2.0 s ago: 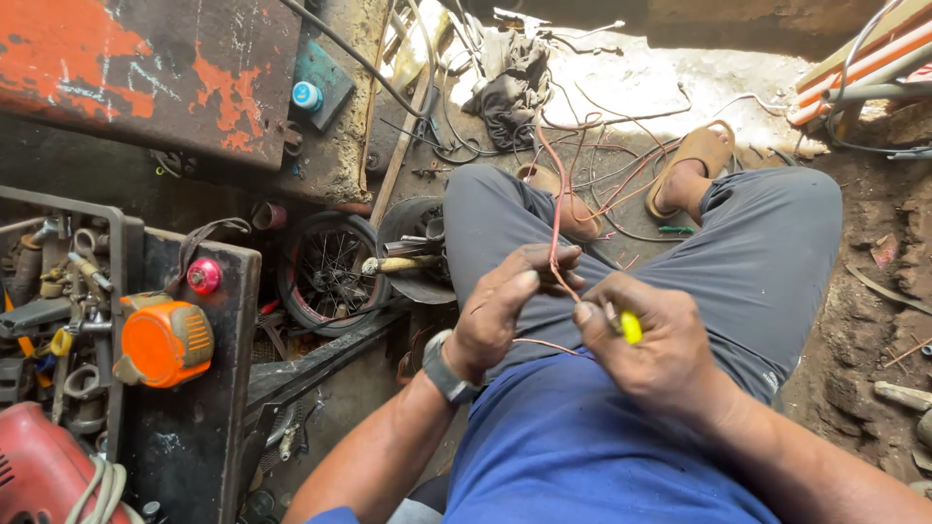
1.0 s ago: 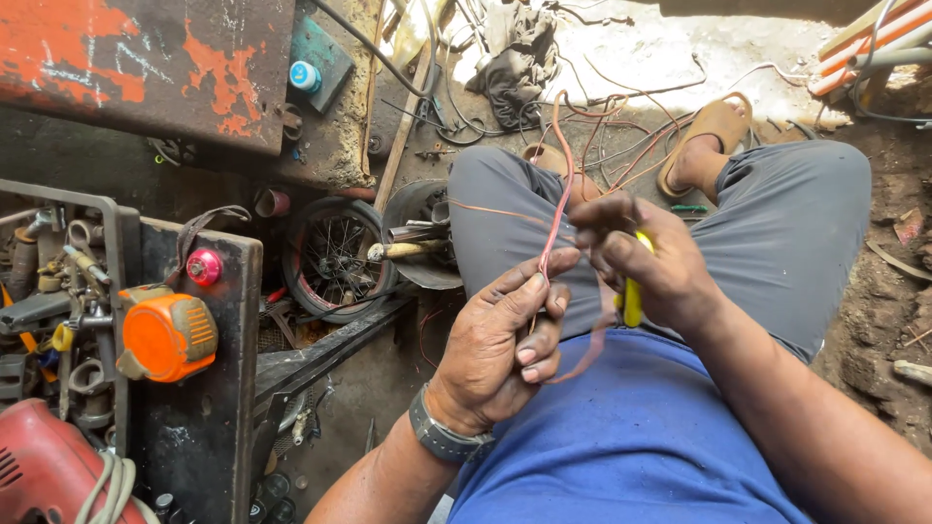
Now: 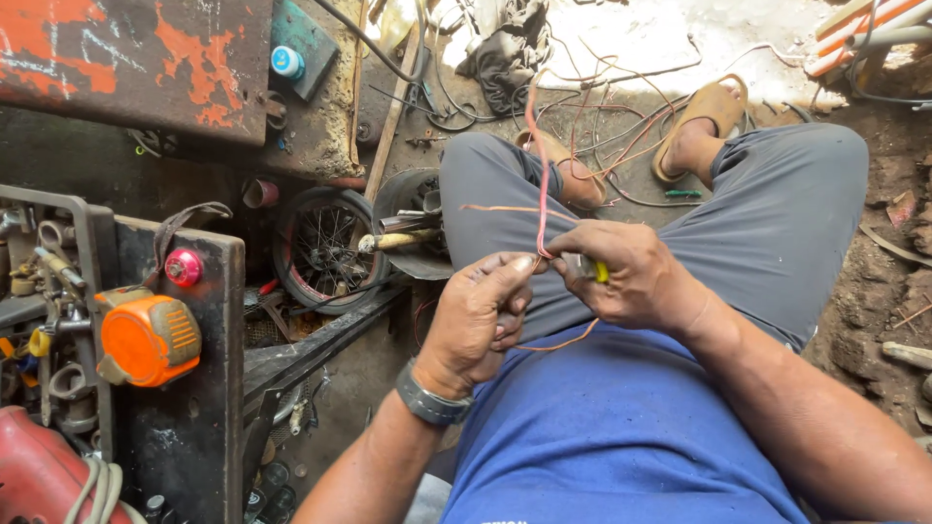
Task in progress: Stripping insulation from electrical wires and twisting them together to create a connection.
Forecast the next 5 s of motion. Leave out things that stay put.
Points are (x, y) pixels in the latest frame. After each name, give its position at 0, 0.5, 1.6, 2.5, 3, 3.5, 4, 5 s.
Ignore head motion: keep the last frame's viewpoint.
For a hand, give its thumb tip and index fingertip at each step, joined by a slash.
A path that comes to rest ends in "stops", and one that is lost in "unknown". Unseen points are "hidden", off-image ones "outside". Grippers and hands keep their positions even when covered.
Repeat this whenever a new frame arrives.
red and white electrical wire with bare copper end: (542, 250) (561, 262) (609, 242) (618, 203) (603, 196) (623, 201) (618, 220) (624, 241)
yellow utility knife: (597, 271) (639, 287) (656, 292) (690, 277) (682, 277) (689, 263) (734, 242) (650, 276)
left hand: (526, 260)/(540, 264) (539, 279)/(554, 278) (611, 247)/(624, 229) (619, 224)/(623, 208) (604, 215)/(604, 191) (622, 218)/(625, 203) (611, 217)/(609, 236) (637, 245)/(645, 247)
right hand: (550, 264)/(539, 253) (600, 273)/(589, 282) (624, 269)/(612, 258) (664, 239)/(664, 215) (660, 232)/(651, 211) (685, 210)/(688, 200) (661, 275)/(659, 250) (623, 253)/(619, 266)

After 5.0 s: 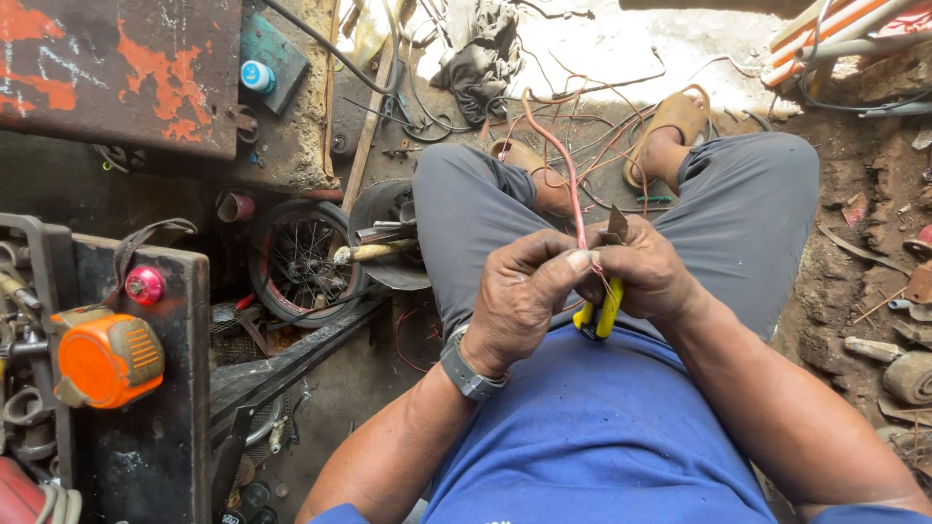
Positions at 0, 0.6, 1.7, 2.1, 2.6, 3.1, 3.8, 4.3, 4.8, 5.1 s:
red and white electrical wire with bare copper end: (585, 250) (554, 240) (549, 284) (551, 251) (558, 267) (551, 257) (559, 252) (562, 257) (546, 250) (557, 257)
yellow utility knife: (612, 284) (632, 284) (624, 294) (621, 294) (632, 299) (624, 305) (614, 293) (634, 274) (626, 291) (643, 294)
left hand: (595, 255)/(603, 257) (552, 231)/(564, 247) (552, 282)/(547, 306) (546, 244)/(553, 249) (559, 273)/(565, 252) (562, 269)/(555, 246) (548, 234)/(563, 256) (556, 237)/(563, 260) (517, 232)/(536, 242) (545, 257)/(545, 263)
right hand: (586, 262)/(584, 275) (614, 260)/(599, 262) (580, 306)/(583, 307) (577, 293)/(580, 293) (600, 262)/(592, 264) (587, 261)/(587, 253) (579, 255)/(574, 249) (577, 253)/(578, 246) (602, 245)/(600, 248) (624, 258)/(623, 262)

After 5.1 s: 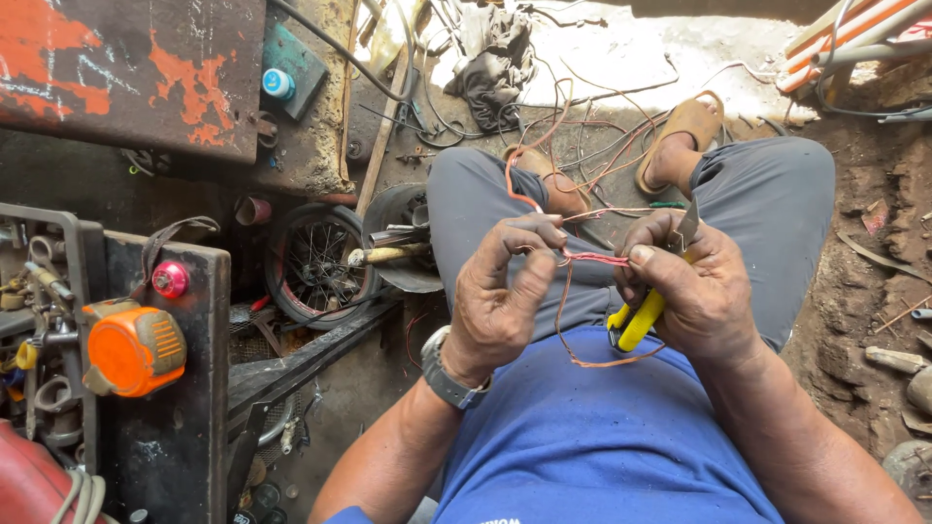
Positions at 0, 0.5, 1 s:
left hand: (553, 255)/(553, 261) (561, 270)/(569, 260) (537, 276)/(550, 261)
right hand: (631, 257)/(631, 262) (611, 268)/(613, 276) (607, 259)/(607, 263)

